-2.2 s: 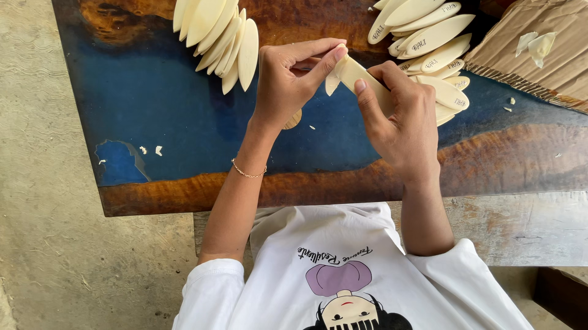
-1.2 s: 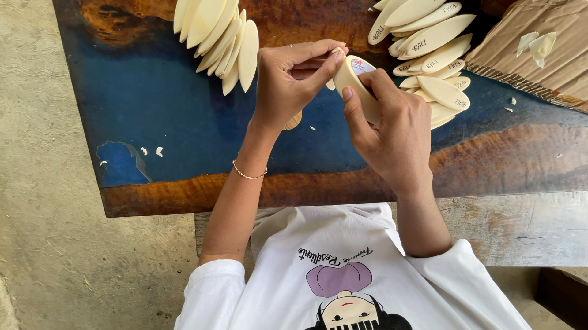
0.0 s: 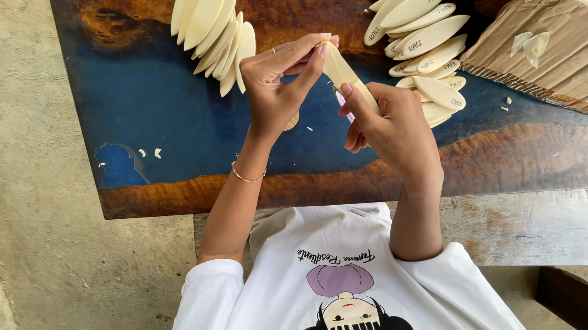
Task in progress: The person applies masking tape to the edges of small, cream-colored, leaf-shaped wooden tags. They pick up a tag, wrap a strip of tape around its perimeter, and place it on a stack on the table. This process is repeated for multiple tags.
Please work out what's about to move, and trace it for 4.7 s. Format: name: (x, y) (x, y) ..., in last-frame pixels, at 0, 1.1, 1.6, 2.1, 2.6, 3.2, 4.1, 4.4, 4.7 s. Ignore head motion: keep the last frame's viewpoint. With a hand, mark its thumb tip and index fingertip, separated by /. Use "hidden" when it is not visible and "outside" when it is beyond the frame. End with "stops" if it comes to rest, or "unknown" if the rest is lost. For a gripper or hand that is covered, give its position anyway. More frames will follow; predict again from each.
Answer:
roll of masking tape: (355, 95) (355, 119) (352, 120) (354, 122) (353, 123) (352, 124) stops
cream leaf-shaped wooden tag: (325, 53) (335, 71) stops
left hand: (322, 49)/(329, 40) (327, 61)/(338, 61) (327, 63)/(338, 63) (329, 60)/(342, 61) (328, 61)/(340, 63) stops
right hand: (343, 86)/(344, 123) (344, 83)/(341, 135) stops

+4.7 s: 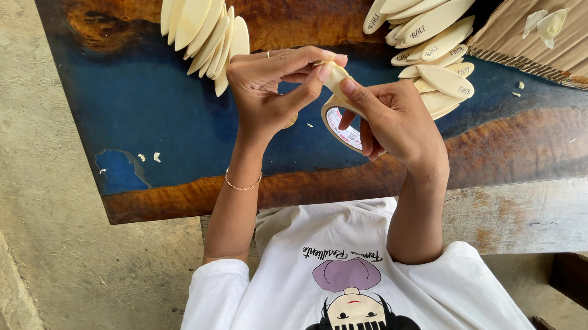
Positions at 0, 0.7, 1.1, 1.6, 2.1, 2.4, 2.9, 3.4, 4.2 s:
roll of masking tape: (350, 123) (349, 118) (353, 118) (354, 117) (358, 116) (358, 116) (356, 116) (359, 115) (362, 105)
left hand: (323, 62)/(335, 58) (320, 58)/(330, 53) (323, 60)/(333, 55) (324, 60)/(332, 54) (342, 68)/(335, 35) (341, 63)/(335, 39) (337, 65)/(335, 49) (339, 65)/(339, 50) (349, 70)/(350, 55)
right hand: (342, 78)/(343, 133) (337, 85)/(332, 81) (344, 80)/(333, 71) (344, 75)/(333, 68) (350, 72)/(334, 69) (346, 72)/(333, 69) (345, 74)/(332, 69) (348, 72)/(335, 71) (349, 71)/(339, 64)

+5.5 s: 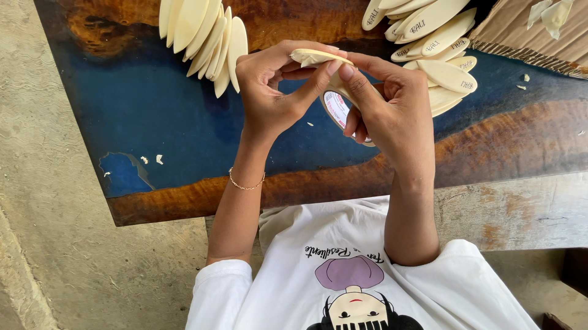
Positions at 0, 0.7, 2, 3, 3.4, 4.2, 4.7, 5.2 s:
roll of masking tape: (351, 112) (357, 96) (358, 90) (362, 89) (358, 89) (343, 72) (355, 76) (346, 75)
cream leaf-shaped wooden tag: (322, 58) (322, 62) (312, 67) (318, 69) (312, 71) (306, 64) stops
left hand: (338, 64)/(335, 54) (333, 60)/(331, 51) (336, 63)/(328, 57) (340, 65)/(340, 59) (338, 62)/(333, 61) (328, 51)/(320, 51) (332, 50)/(326, 56) (332, 54)/(324, 57)
right hand: (341, 64)/(326, 60) (344, 71)/(338, 52) (345, 67)/(342, 47) (346, 65)/(353, 54) (343, 65)/(345, 70) (333, 64)/(333, 67) (336, 53)/(340, 54) (335, 56)/(343, 51)

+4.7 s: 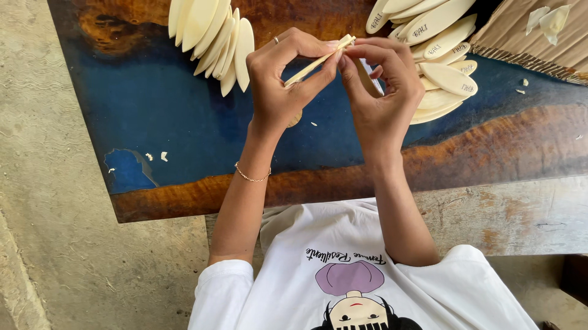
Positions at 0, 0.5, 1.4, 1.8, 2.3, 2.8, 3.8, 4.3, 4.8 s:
roll of masking tape: (362, 75) (355, 73) (350, 70) (354, 86) (347, 106) (347, 112) stops
cream leaf-shaped wooden tag: (319, 62) (318, 63) (307, 61) (301, 52) (298, 53) (325, 87) (372, 145) stops
left hand: (339, 51)/(333, 57) (339, 55)/(331, 58) (331, 48)/(323, 52) (319, 39)/(311, 43) (308, 34)/(309, 43) (341, 74)/(339, 79) (353, 153)/(353, 129) (330, 143)/(357, 120) (330, 142)/(356, 129)
right hand: (343, 54)/(347, 55) (341, 57)/(349, 52) (341, 62)/(340, 60) (327, 82)/(334, 78) (317, 117)/(322, 105) (377, 105)/(383, 82) (392, 140)/(403, 133) (398, 137)/(407, 128) (397, 141)/(404, 132)

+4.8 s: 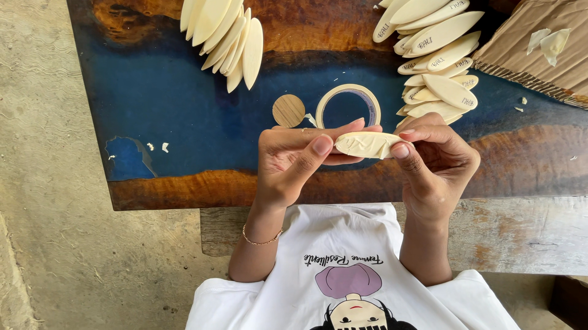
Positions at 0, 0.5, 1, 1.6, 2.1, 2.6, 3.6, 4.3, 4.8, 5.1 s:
cream leaf-shaped wooden tag: (373, 145) (364, 141) (351, 130) (359, 131) (349, 168) (337, 176) (347, 166) (355, 166) (361, 169) (364, 166)
left hand: (331, 140)/(357, 130) (363, 146)/(360, 114) (351, 134)/(346, 106) (353, 132)/(353, 112) (356, 163)/(360, 148) (349, 167)/(355, 158) (364, 203)/(356, 140) (366, 181)/(359, 154) (357, 178)/(362, 157) (354, 183)/(353, 153)
right hand: (396, 145)/(404, 138) (378, 140)/(386, 128) (373, 141)/(372, 128) (379, 128)/(381, 126) (383, 159)/(404, 146) (402, 161)/(395, 156) (379, 169)/(388, 147) (388, 171)/(398, 147) (395, 170)/(398, 153) (399, 167)/(406, 145)

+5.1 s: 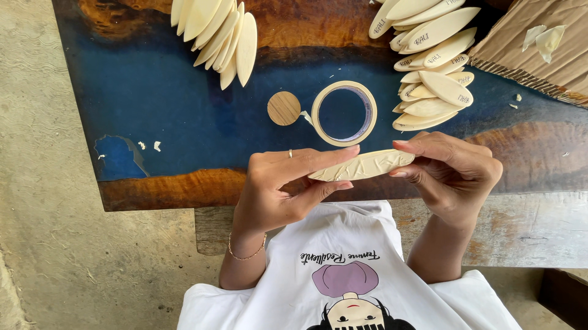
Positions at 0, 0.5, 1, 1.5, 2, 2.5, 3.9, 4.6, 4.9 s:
roll of masking tape: (345, 114) (345, 114) (345, 114) (345, 114) (345, 114) (345, 114) (345, 114) (354, 129) (350, 130)
cream leaf-shaped wooden tag: (361, 166) (363, 166) (363, 160) (376, 151) (369, 140) (360, 135) hidden hidden hidden
left hand: (351, 183)/(350, 153) (341, 172)/(350, 155) (336, 172)/(342, 150) (318, 150)/(321, 156) (329, 144)/(322, 141) (322, 141)/(315, 132) (287, 146)/(286, 127) (335, 142)/(324, 136) (332, 134)/(329, 132)
right hand: (396, 166)/(403, 144) (398, 162)/(404, 146) (395, 163)/(404, 140) (405, 163)/(416, 134) (403, 138)/(395, 147) (392, 139)/(388, 138) (386, 129)/(389, 118) (361, 159)/(363, 147) (355, 162)/(358, 149)

